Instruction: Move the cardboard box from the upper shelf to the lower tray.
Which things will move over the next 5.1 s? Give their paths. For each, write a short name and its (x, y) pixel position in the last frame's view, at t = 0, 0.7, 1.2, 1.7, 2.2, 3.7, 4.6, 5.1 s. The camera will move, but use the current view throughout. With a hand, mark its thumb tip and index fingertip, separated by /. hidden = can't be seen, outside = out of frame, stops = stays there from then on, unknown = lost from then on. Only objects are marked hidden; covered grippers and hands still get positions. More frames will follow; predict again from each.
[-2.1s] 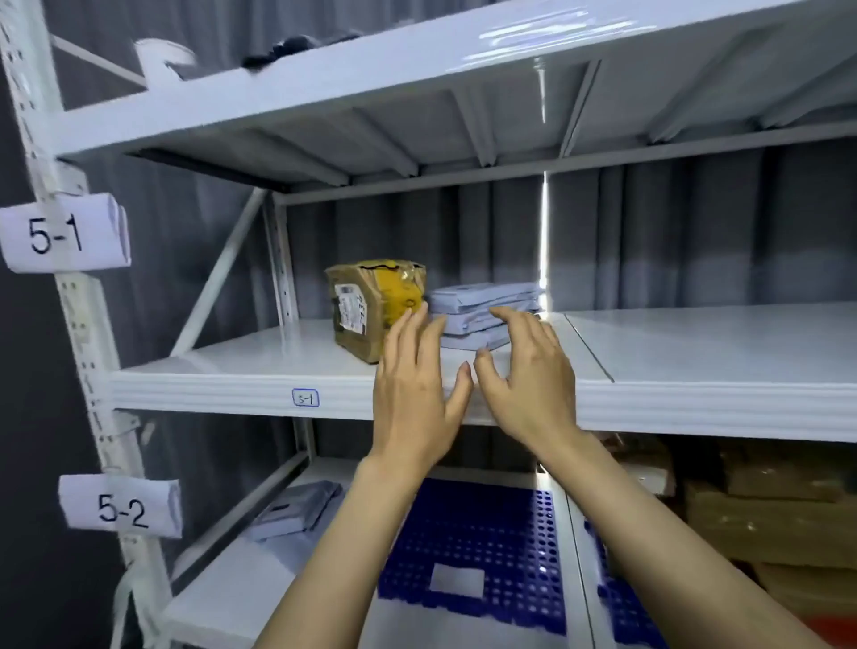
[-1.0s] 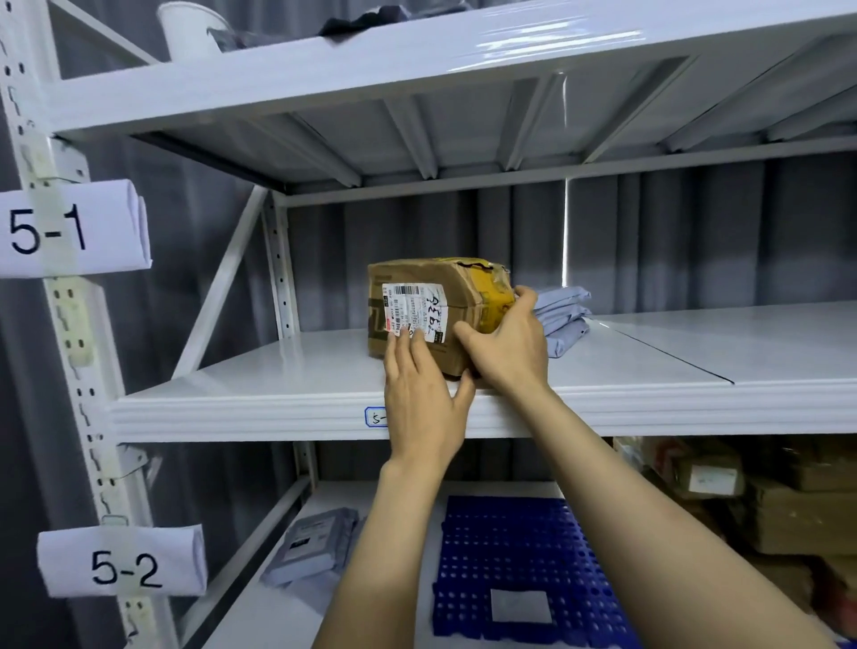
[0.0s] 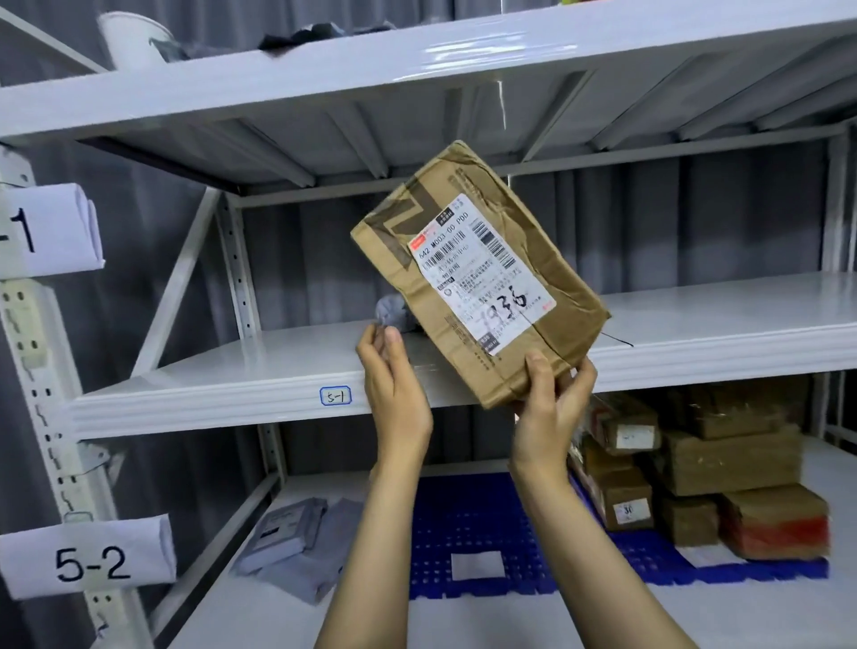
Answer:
cardboard box with yellow tape and handwritten number: (479, 276) (567, 507) (540, 546) (538, 603) (570, 585) (622, 518) (536, 476) (543, 475)
long cardboard box with red tape strip and white end label: (623, 423) (623, 423) (623, 423) (623, 423) (623, 423) (623, 423) (608, 408) (606, 407)
left hand: (394, 323)/(389, 316) (425, 473)/(427, 448) (460, 597)/(460, 566) (481, 622)/(487, 597) (516, 599)/(503, 609) (590, 546)/(597, 539) (519, 483)/(509, 496) (522, 484)/(514, 496)
right hand: (529, 350)/(558, 336) (643, 560)/(643, 523) (648, 577)/(641, 534) (629, 599)/(614, 542) (657, 595)/(656, 559) (657, 520)/(627, 516) (591, 423)/(648, 394) (598, 421)/(652, 396)

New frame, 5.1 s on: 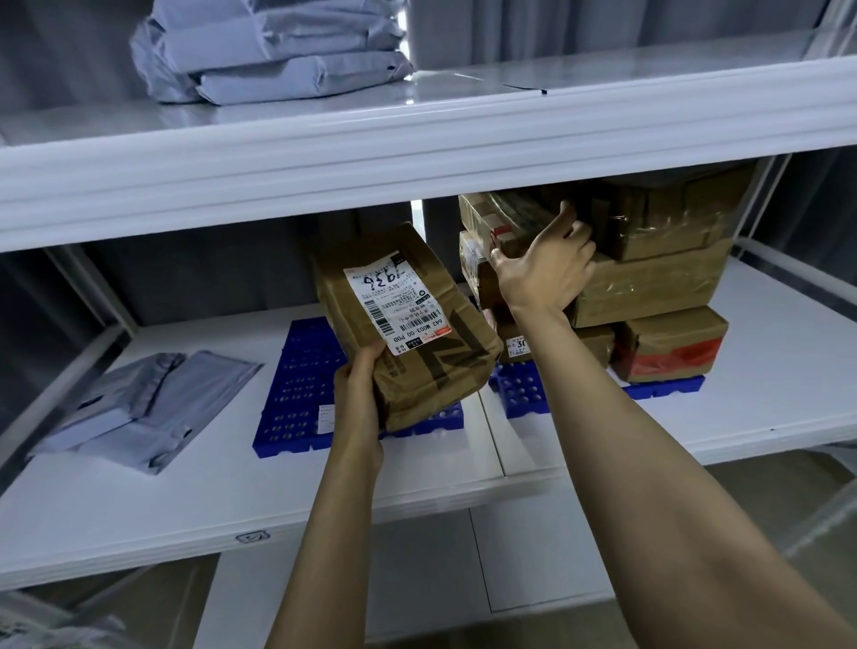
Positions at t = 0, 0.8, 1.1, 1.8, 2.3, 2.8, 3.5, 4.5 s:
cardboard box with yellow tape and handwritten number: (406, 322) (417, 333) (423, 331) (441, 339) (444, 351) (429, 324) (428, 354) (393, 396)
long cardboard box with red tape strip and white end label: (509, 225) (516, 221) (513, 223) (525, 239) (525, 239) (521, 224) (512, 256) (439, 276)
left hand: (380, 335)/(379, 346) (391, 339)/(392, 349) (396, 335)/(404, 343) (425, 349)/(439, 347) (443, 381)/(447, 364) (405, 331)/(416, 331) (409, 347)/(423, 353) (455, 368)/(382, 423)
right hand: (496, 245)/(570, 206) (498, 237)/(563, 208) (499, 243)/(565, 212) (575, 281)/(605, 270) (560, 314)/(591, 289) (500, 250)/(581, 207) (540, 289)/(590, 247) (698, 325)/(685, 199)

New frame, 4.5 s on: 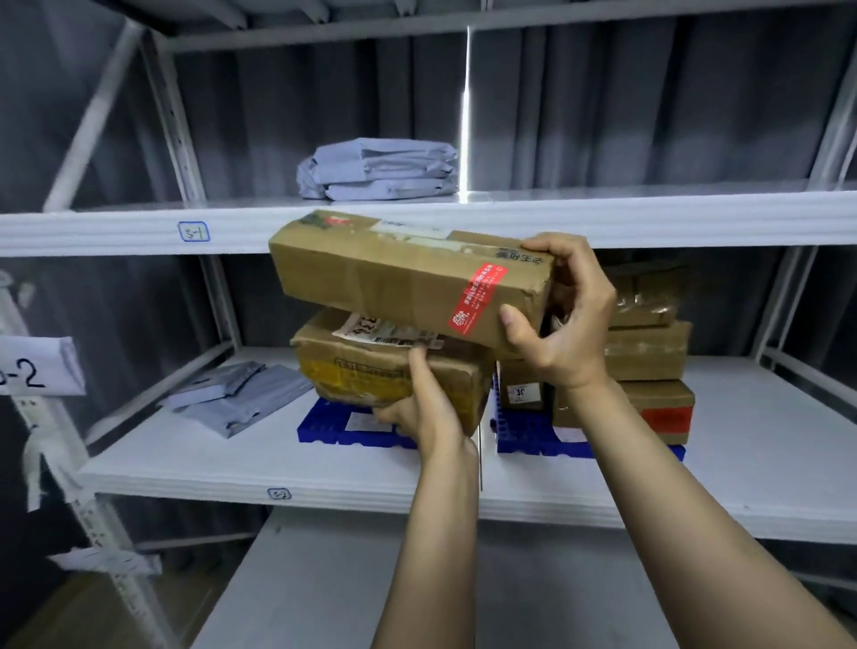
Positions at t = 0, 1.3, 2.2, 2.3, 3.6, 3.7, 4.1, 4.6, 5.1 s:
cardboard box with yellow tape and handwritten number: (388, 364) (481, 353) (453, 318) (437, 327) (430, 345) (437, 350) (467, 346) (495, 350) (495, 348)
long cardboard box with red tape strip and white end label: (411, 278) (581, 168) stops
cardboard box with orange-yellow tape and blue dot: (501, 326) (501, 326) (501, 326) (511, 324) (504, 315) (503, 312) (528, 288) stops
left hand: (424, 345)/(381, 390) (473, 334)/(465, 354) (428, 303)/(449, 312) (413, 313)/(432, 320) (403, 332)/(423, 338) (409, 335)/(429, 342) (439, 327)/(462, 338) (484, 314)/(501, 333) (484, 311)/(504, 330)
right hand: (503, 294)/(524, 249) (553, 283)/(598, 262) (527, 344)/(542, 331) (514, 339)/(539, 322) (490, 322)/(524, 313) (493, 321)/(526, 312) (519, 293)/(558, 281) (516, 298)/(553, 281) (514, 302)/(550, 286)

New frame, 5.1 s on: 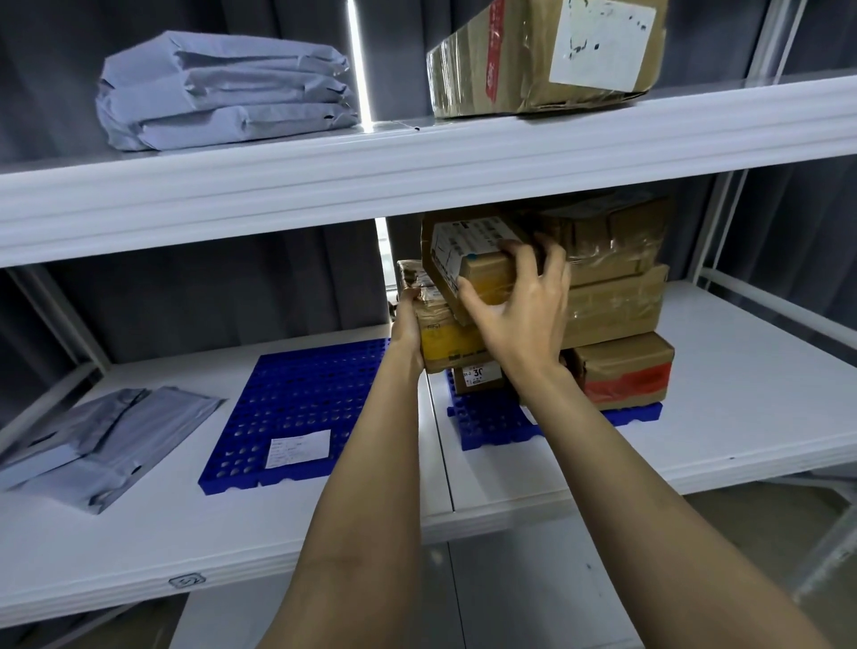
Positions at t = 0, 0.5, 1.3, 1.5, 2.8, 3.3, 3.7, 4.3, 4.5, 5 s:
cardboard box with yellow tape and handwritten number: (442, 328) (442, 327) (438, 328) (435, 330) (384, 383) (366, 401) (359, 416) (405, 432) (402, 410) (368, 398)
cardboard box with orange-yellow tape and blue dot: (477, 258) (482, 256) (470, 256) (465, 256) (399, 292) (374, 316) (369, 327) (359, 210) (390, 65) (393, 59)
left hand: (421, 284)/(449, 303) (414, 294)/(448, 310) (406, 289)/(445, 306) (399, 290)/(439, 306) (367, 359)/(381, 350) (345, 365)/(362, 357) (335, 366)/(335, 365) (350, 387)/(332, 406) (370, 378)/(347, 384) (325, 388)/(338, 381)
right hand: (464, 276)/(507, 246) (472, 270)/(518, 247) (459, 273)/(501, 244) (453, 272)/(497, 246) (376, 320)/(443, 264) (344, 355)/(415, 285) (342, 366)/(412, 292) (410, 331)/(526, 157) (380, 81)/outside (358, 47)/outside

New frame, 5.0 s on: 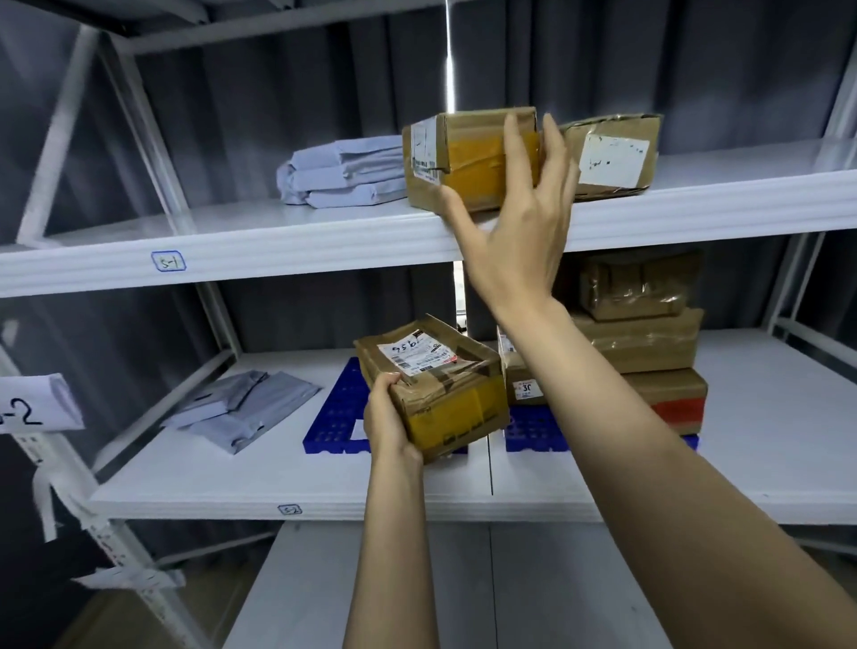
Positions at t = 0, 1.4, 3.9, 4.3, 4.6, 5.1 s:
cardboard box with yellow tape and handwritten number: (433, 384) (427, 343) hidden (526, 372) stops
small narrow cardboard box with 3C sticker: (521, 373) (516, 341) (515, 294) (515, 293) (521, 291) (528, 306)
left hand: (405, 372)/(413, 371) (409, 336)/(412, 355) unknown
right hand: (448, 177)/(517, 118) (489, 361)/(515, 347) (503, 311)/(536, 298) (505, 297)/(528, 296) unknown

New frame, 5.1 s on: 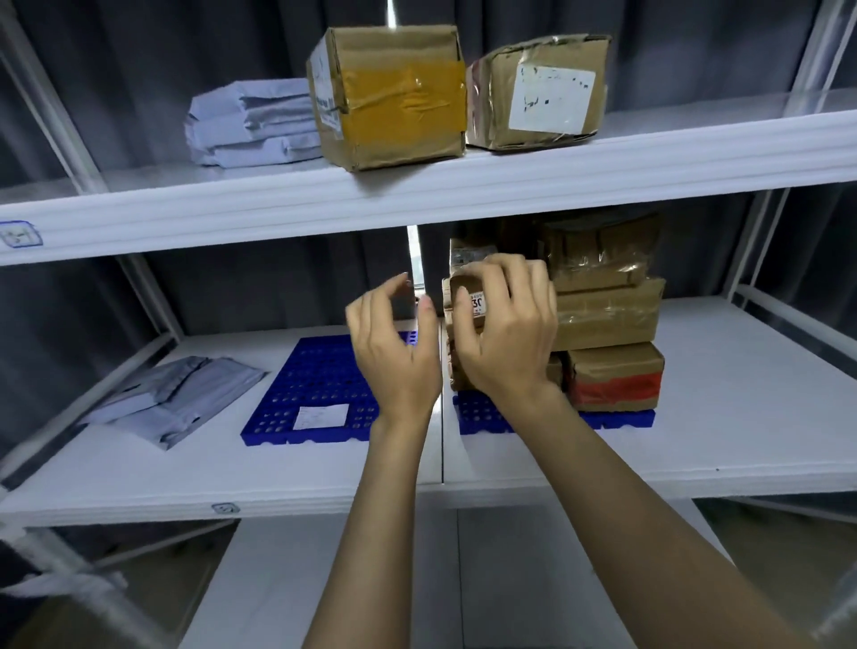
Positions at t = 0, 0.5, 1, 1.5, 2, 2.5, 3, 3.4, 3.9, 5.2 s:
long cardboard box with red tape strip and white end label: (538, 94) (538, 94) (538, 94) (538, 94) (538, 94) (538, 94) (538, 94) (538, 94) (538, 94) (568, 72)
cardboard box with orange-yellow tape and blue dot: (388, 98) (388, 98) (341, 91) (408, 351) (488, 412) (483, 375) (482, 367) (483, 360) (502, 372) (502, 372)
left hand: (419, 294)/(408, 279) (455, 24)/outside (430, 110)/(303, 54) (441, 417)/(332, 359) (506, 480)/(442, 409) (522, 416)/(455, 384) (519, 405)/(465, 386) (516, 401)/(465, 381) (499, 409)/(455, 390) (616, 84)/(559, 39)
right hand: (465, 285)/(468, 270) (470, 62)/(467, 34) (536, 146)/(539, 113) (481, 307)/(467, 308) (500, 406)/(530, 379) (499, 391)/(519, 342) (514, 385)/(518, 361) (514, 381)/(514, 358) (526, 397)/(526, 377) (726, 181)/(726, 137)

